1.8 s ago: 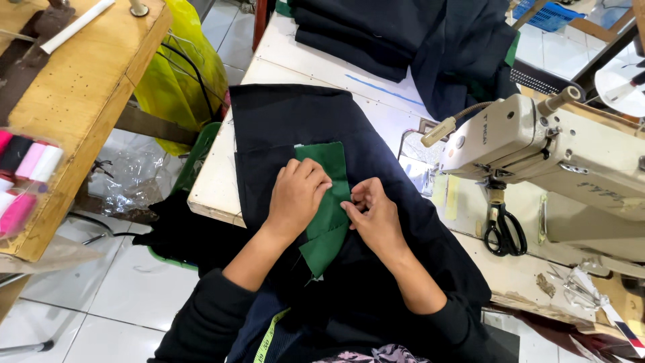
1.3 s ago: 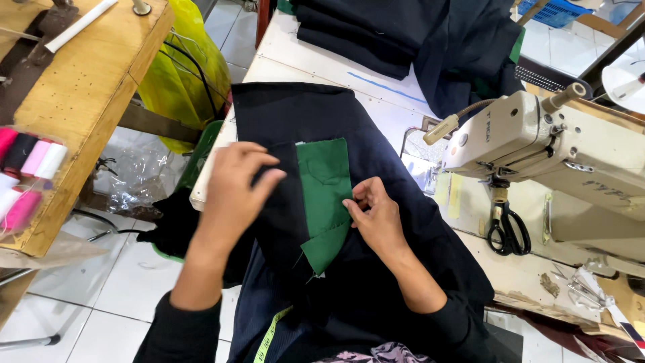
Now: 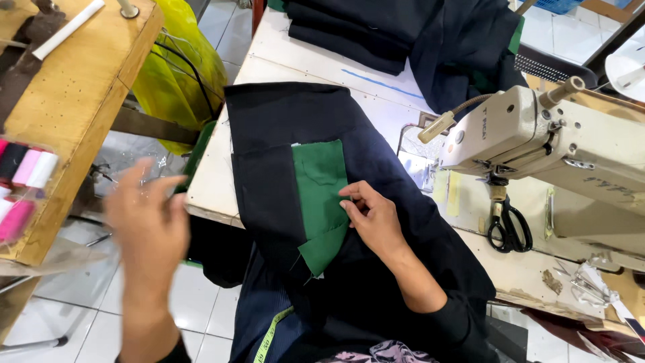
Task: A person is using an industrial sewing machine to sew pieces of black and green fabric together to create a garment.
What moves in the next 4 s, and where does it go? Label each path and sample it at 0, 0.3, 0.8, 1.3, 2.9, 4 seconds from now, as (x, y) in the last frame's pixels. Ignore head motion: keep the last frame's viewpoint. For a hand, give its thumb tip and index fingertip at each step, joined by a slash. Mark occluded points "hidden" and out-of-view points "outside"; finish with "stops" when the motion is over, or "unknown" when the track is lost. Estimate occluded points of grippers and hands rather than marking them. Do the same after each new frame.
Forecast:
black garment with green strip: (321, 202) (322, 204) (317, 205) (322, 206) (228, 264) (379, 249)
black-handled tailor's scissors: (501, 208) (501, 208) (501, 208) (501, 208) hidden (536, 103)
left hand: (178, 200)/(180, 190) (294, 195)/(296, 201) (286, 187)/(297, 181) (301, 166)/(296, 156) (267, 99)/(256, 74) (396, 199)/(390, 193)
right hand: (344, 204)/(341, 199) (336, 225)/(329, 211) (349, 229)/(329, 207) (350, 239)/(325, 203) outside/(610, 305) (524, 128)/(538, 109)

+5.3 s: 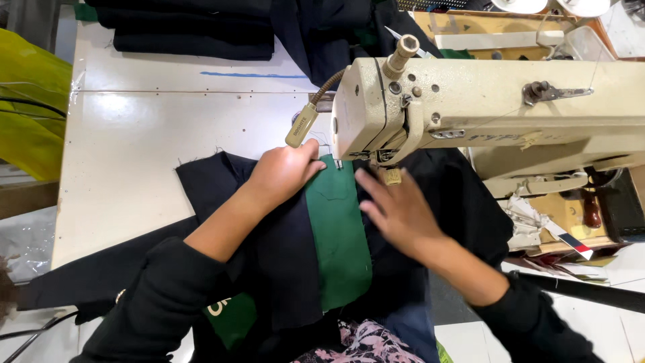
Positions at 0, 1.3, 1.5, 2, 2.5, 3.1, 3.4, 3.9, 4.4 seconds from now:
black garment with green strip: (333, 234) (320, 228) (317, 227) (321, 228) (319, 226) (311, 227) (310, 228) (318, 235) (320, 230)
left hand: (319, 165)/(309, 156) (292, 156)/(288, 145) (294, 159)/(286, 144) (320, 209)/(316, 181) (321, 232)/(310, 166) (311, 237)/(295, 164) (310, 236)/(296, 164) (311, 236)/(296, 164) (312, 189)/(299, 148)
right hand: (373, 195)/(367, 171) (349, 230)/(356, 216) (349, 224)/(356, 218) (354, 219)/(366, 211) (353, 233)/(352, 226) (334, 239)/(329, 240) (322, 253)/(322, 248) (318, 201)/(324, 198) unknown

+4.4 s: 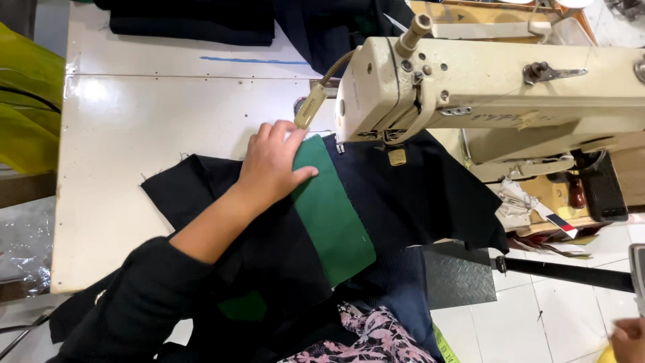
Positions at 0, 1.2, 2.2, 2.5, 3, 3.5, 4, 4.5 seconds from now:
black garment with green strip: (326, 212) (324, 212) (322, 212) (319, 216) (320, 220) (318, 225) (315, 220) (316, 211)
left hand: (317, 172)/(303, 131) (328, 160)/(320, 142) (310, 169)/(330, 151) (294, 166)/(311, 159) (297, 155)/(317, 165) (286, 168)/(296, 175) (290, 175)/(295, 167) (297, 141)/(302, 150)

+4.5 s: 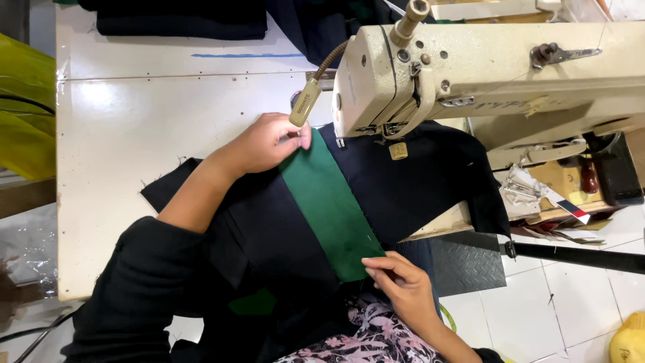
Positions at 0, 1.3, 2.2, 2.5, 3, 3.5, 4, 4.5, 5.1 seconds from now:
black garment with green strip: (322, 209) (318, 207) (320, 207) (321, 207) (321, 207) (324, 209) (329, 215) (329, 223) (330, 220)
left hand: (300, 138)/(305, 147) (306, 143)/(310, 140) (317, 148)/(320, 148) (314, 150)/(316, 153) (313, 134)/(310, 136) (316, 141)/(303, 131) (311, 169)/(314, 158) (338, 187)/(339, 150) (344, 189)/(347, 154)
right hand: (371, 270)/(363, 261) (369, 263)/(370, 264) (367, 259)/(363, 267) (365, 258)/(377, 258) (371, 250)/(372, 244) (370, 249)/(379, 246) (383, 246)/(385, 240) (366, 216)/(369, 176) (372, 182)/(374, 157)

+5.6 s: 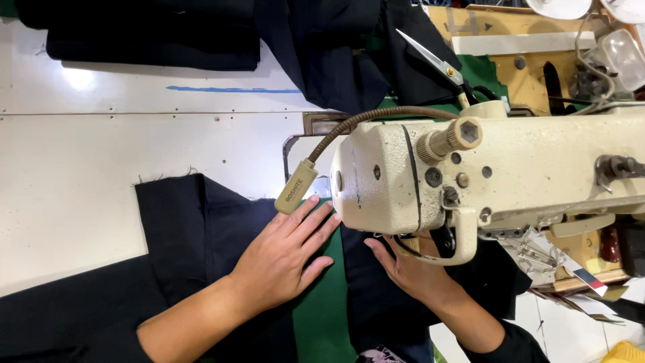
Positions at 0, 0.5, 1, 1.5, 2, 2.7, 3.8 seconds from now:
left hand: (334, 261)/(340, 217) (335, 258)/(342, 216) (333, 256)/(340, 215) (334, 254)/(341, 212) (317, 283)/(329, 250) (330, 273)/(342, 242) (324, 267)/(338, 245)
right hand: (366, 241)/(373, 210) (444, 232)/(444, 226) (516, 228)/(546, 214) (412, 250)/(426, 225) (348, 330)/(358, 303) (365, 308)/(366, 298) (344, 301)/(327, 287)

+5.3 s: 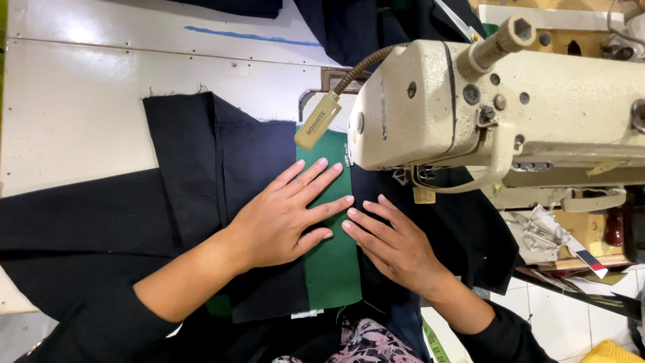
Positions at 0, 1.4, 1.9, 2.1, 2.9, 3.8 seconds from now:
black garment with green strip: (324, 224) (321, 175) stops
left hand: (332, 233)/(354, 199) (325, 194)/(326, 185) (328, 231)/(348, 202) (322, 224)/(342, 206) (324, 238)/(339, 229) (327, 261)/(341, 246)
right hand: (357, 239)/(345, 224) (395, 205)/(386, 185) (382, 225)/(374, 223) (381, 222)/(373, 217) (373, 245)/(361, 230) (376, 254)/(355, 238)

